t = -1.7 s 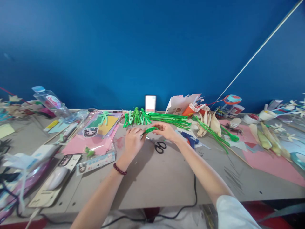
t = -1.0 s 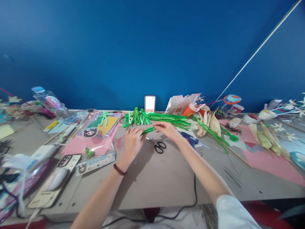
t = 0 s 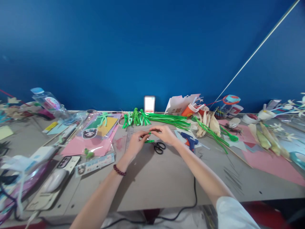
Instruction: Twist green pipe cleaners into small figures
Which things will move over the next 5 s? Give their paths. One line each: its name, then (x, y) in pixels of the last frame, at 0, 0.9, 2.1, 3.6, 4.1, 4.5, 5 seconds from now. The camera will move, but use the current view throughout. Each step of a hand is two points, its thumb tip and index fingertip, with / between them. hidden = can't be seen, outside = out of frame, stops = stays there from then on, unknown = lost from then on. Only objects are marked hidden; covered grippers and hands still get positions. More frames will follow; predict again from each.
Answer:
green pipe cleaner figure: (147, 136) (150, 138) hidden (147, 148) (150, 142) (151, 144) (155, 147)
right hand: (152, 132)/(149, 132) (151, 132)/(151, 135) (159, 149)/(161, 146) (160, 148)/(162, 142) (164, 145)/(165, 142) (164, 146)/(164, 146) (161, 143)/(159, 142)

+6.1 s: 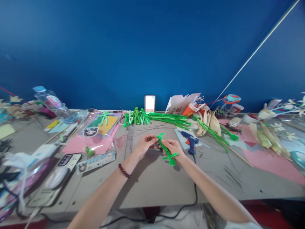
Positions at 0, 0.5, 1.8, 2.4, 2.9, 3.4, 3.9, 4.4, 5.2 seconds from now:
green pipe cleaner figure: (167, 151) (166, 151) (162, 151) (162, 152) (159, 152) (156, 155) (152, 153) (157, 148) (152, 145)
left hand: (159, 140)/(158, 139) (161, 141)/(160, 140) (159, 139)/(158, 139) (158, 138)/(158, 137) (158, 139)/(158, 140) (162, 143)/(163, 143) (161, 143)/(161, 143) (157, 143)/(159, 143) (160, 146)/(160, 148)
right hand: (162, 140)/(159, 143) (162, 140)/(162, 141) (160, 147)/(157, 153) (160, 145)/(158, 152) (160, 143)/(158, 141) (164, 142)/(162, 141) (164, 143)/(162, 142) (163, 145)/(160, 144) (163, 142)/(164, 143)

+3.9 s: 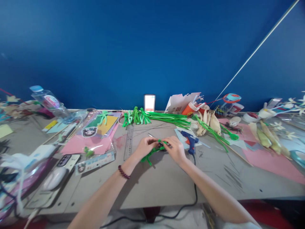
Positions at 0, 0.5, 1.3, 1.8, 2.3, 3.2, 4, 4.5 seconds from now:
green pipe cleaner figure: (152, 153) (156, 148) (152, 145) (158, 142) (151, 139) hidden (155, 147) (156, 147)
left hand: (161, 143)/(160, 143) (157, 142)/(159, 143) (159, 146)/(160, 147) (160, 144)/(162, 142) (153, 133)/(155, 136) unknown
right hand: (164, 143)/(161, 142) (163, 144)/(159, 144) (162, 142)/(164, 143) (165, 138)/(165, 140) (165, 145)/(164, 144) (159, 148)/(160, 145) (158, 147)/(160, 148) (158, 148)/(162, 151)

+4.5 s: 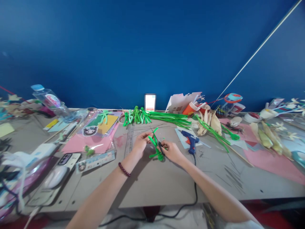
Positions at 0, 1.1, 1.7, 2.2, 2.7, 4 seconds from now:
green pipe cleaner figure: (156, 147) (157, 149) (152, 147) (150, 148) (150, 150) (146, 143)
right hand: (159, 147)/(163, 151) (159, 145)/(165, 151) (165, 144)/(167, 143) (164, 145)/(163, 144) (154, 135)/(152, 135) (157, 132)/(154, 133)

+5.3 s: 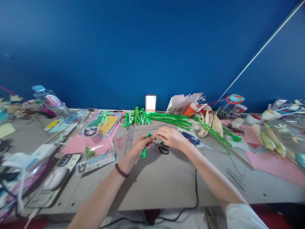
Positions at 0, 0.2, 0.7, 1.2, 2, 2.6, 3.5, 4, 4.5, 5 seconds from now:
green pipe cleaner figure: (145, 146) (145, 146) (144, 146) (149, 140) (150, 140) (147, 146) stops
left hand: (156, 137)/(156, 141) (156, 138)/(156, 142) (157, 138)/(156, 143) (156, 140)/(154, 144) (154, 139)/(156, 140) (157, 138)/(156, 142) (152, 133)/(157, 136) (152, 132)/(155, 136) (152, 133)/(156, 133) (151, 135)/(154, 134)
right hand: (158, 136)/(156, 138) (158, 136)/(156, 139) (158, 138)/(157, 140) (159, 138)/(156, 141) (158, 136)/(159, 138) (157, 136)/(156, 137) (159, 130)/(156, 131) (158, 132)/(152, 129) (161, 133)/(157, 131) (164, 147)/(165, 147)

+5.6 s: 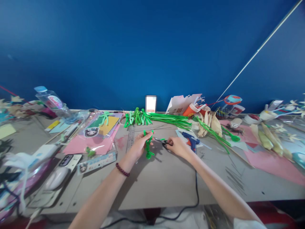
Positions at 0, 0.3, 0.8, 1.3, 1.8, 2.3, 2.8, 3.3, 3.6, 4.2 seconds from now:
left hand: (153, 133)/(153, 134) (154, 133)/(153, 135) (156, 137)/(155, 138) (157, 137)/(155, 140) (157, 138)/(154, 141) (156, 139)/(154, 142) (156, 140)/(154, 142) (157, 138)/(154, 142) (158, 138)/(154, 141) (156, 136)/(155, 135)
right hand: (166, 145)/(167, 145) (163, 143)/(166, 144) (163, 150)/(165, 149) (163, 151)/(166, 151) (163, 150)/(166, 151) (162, 150)/(167, 153) (162, 150)/(167, 153) (162, 148)/(168, 154) (162, 148)/(167, 154) (164, 149)/(165, 147)

